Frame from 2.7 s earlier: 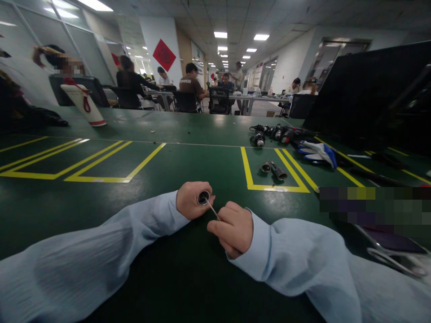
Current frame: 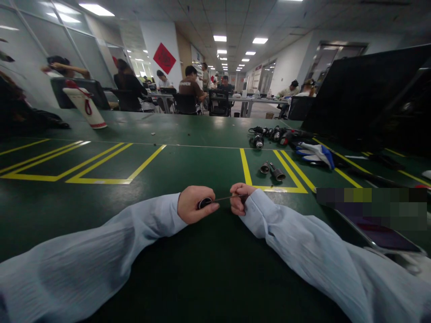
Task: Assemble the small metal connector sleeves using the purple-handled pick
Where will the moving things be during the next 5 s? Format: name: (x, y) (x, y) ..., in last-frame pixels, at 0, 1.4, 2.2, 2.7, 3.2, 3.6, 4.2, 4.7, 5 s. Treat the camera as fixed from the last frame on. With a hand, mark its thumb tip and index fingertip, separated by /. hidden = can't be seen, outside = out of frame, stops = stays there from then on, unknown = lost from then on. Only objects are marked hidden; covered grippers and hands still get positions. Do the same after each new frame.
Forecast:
metal connector sleeve: (205, 204) hidden (199, 233) (206, 228) (203, 210) (205, 211) (206, 216) (205, 216) (208, 224)
purple-handled pick: (235, 196) (243, 215) (244, 242) (247, 235) (246, 247) (239, 240) (231, 246) (236, 248) (239, 262)
small thin ring: hidden (221, 269) (221, 269) (224, 254) (213, 240) hidden hidden hidden hidden
left hand: (217, 206)/(211, 208) (207, 248)/(200, 246) (210, 238)/(207, 236) (210, 235)/(219, 224) (208, 220)/(211, 200) (209, 221)/(212, 200) (209, 219)/(212, 208) (209, 219)/(212, 210) (207, 228)/(216, 221)
right hand: (237, 192)/(234, 190) (246, 187)/(251, 214) (230, 213)/(245, 246) (234, 208)/(245, 240) (232, 231)/(239, 261) (221, 238)/(224, 246) (213, 245)/(217, 250) (218, 245)/(221, 256) (222, 240)/(237, 281)

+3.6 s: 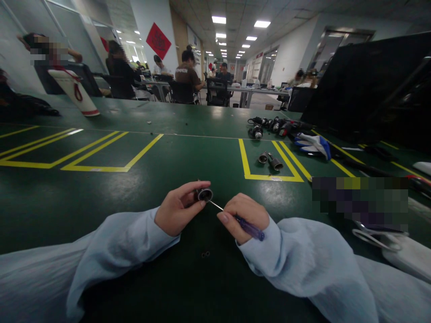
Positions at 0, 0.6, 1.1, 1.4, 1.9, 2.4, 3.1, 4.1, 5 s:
metal connector sleeve: (204, 195) (204, 199) (204, 199) (206, 206) (207, 206) (205, 196) (207, 205) (208, 207) (204, 204)
purple-handled pick: (236, 219) (229, 224) (233, 226) (236, 237) (239, 237) (238, 250) (236, 238) (234, 244) (236, 246)
small thin ring: (208, 254) (208, 254) (208, 254) (208, 254) (215, 258) (208, 215) hidden hidden hidden
left hand: (207, 204)/(210, 185) (208, 201)/(210, 192) (208, 202)/(211, 194) (206, 210)/(215, 203) (208, 208)/(214, 199) (209, 202)/(210, 185) (210, 208)/(215, 197) (210, 209)/(215, 199) (209, 205)/(212, 197)
right hand: (219, 216)/(222, 225) (212, 223)/(215, 228) (216, 223)/(220, 233) (220, 218)/(234, 254) (213, 234)/(237, 259) (221, 250)/(229, 256) (218, 232)/(226, 238) (214, 237)/(225, 241) (218, 236)/(232, 270)

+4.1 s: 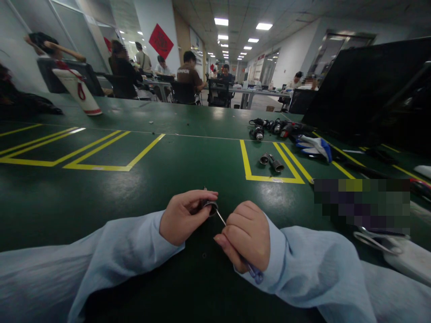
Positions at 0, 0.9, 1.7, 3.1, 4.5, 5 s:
purple-handled pick: (237, 245) (240, 247) (241, 263) (237, 244) stops
left hand: (212, 209)/(218, 200) (211, 205)/(215, 198) (210, 208)/(215, 192) (207, 209)/(223, 204) (208, 207)/(221, 200) (209, 210)/(223, 203)
right hand: (217, 237)/(227, 242) (221, 236)/(235, 270) (212, 254)/(238, 270) (217, 239)/(226, 243) stops

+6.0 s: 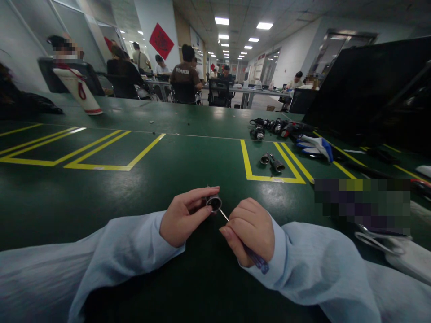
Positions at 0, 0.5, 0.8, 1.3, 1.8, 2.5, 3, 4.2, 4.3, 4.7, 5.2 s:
metal connector sleeve: (213, 204) (215, 201) (215, 200) (214, 201) (214, 199) (212, 204) (212, 206) (179, 156) (175, 151) (174, 141) (214, 173)
purple-handled pick: (241, 239) (243, 235) (244, 233) (246, 226) (250, 216) (246, 220) (241, 233) (226, 203) (226, 191) (229, 176) (241, 169)
left hand: (214, 209)/(219, 191) (216, 209)/(220, 191) (216, 208)/(220, 191) (215, 212)/(221, 193) (216, 210)/(216, 191) (213, 208)/(218, 195) (212, 206)/(217, 195) (187, 159)/(186, 152) (182, 156)/(181, 147) (176, 146)/(177, 139) (220, 182)/(218, 169)
right hand: (224, 230)/(230, 238) (226, 222)/(232, 233) (228, 221)/(234, 233) (229, 216)/(232, 230) (235, 204)/(236, 224) (229, 207)/(231, 225) (226, 223)/(228, 234) (218, 207)/(217, 205) (221, 197)/(218, 193) (225, 180)/(220, 177) (248, 155)/(239, 173)

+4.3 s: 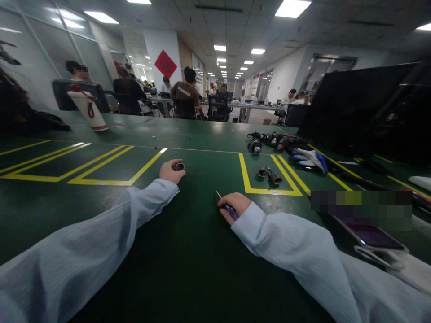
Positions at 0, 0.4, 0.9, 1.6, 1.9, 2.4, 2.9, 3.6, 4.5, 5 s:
metal connector sleeve: (178, 167) (177, 157) (215, 188) (212, 195) (213, 199) stops
purple-handled pick: (227, 205) (230, 190) (240, 184) (240, 197) stops
left hand: (185, 172)/(183, 163) (179, 162)/(180, 155) (221, 196)/(218, 184) (221, 196)/(216, 197) (220, 200)/(217, 201) stops
right hand: (222, 212)/(219, 208) (225, 195)/(221, 192) (246, 172)/(239, 188) (238, 187)/(231, 202) (234, 192)/(229, 207) (237, 188)/(230, 205) (239, 183)/(232, 200) stops

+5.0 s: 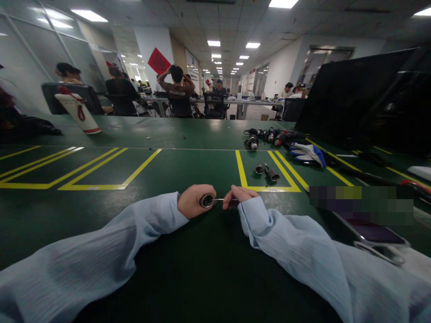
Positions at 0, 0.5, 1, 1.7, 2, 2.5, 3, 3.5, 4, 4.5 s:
metal connector sleeve: (207, 201) (205, 198) (205, 198) (204, 198) (204, 198) (204, 198) (203, 194) (200, 191) stops
purple-handled pick: (232, 200) (230, 201) (229, 201) (230, 199) (228, 199) (231, 196) (229, 200) (227, 198) (227, 197) (225, 195)
left hand: (216, 202)/(211, 204) (216, 202)/(210, 203) (217, 201)/(211, 203) (216, 201)/(210, 204) (216, 201)/(210, 203) (216, 201)/(210, 204) (214, 197)/(209, 197) stops
right hand: (230, 184)/(225, 202) (230, 188)/(223, 207) (229, 188)/(220, 205) (231, 184)/(222, 199) (229, 185)/(221, 201) (232, 182)/(226, 199) (226, 189)/(217, 206) (224, 190)/(217, 204) (225, 189)/(216, 202) (227, 185)/(220, 200)

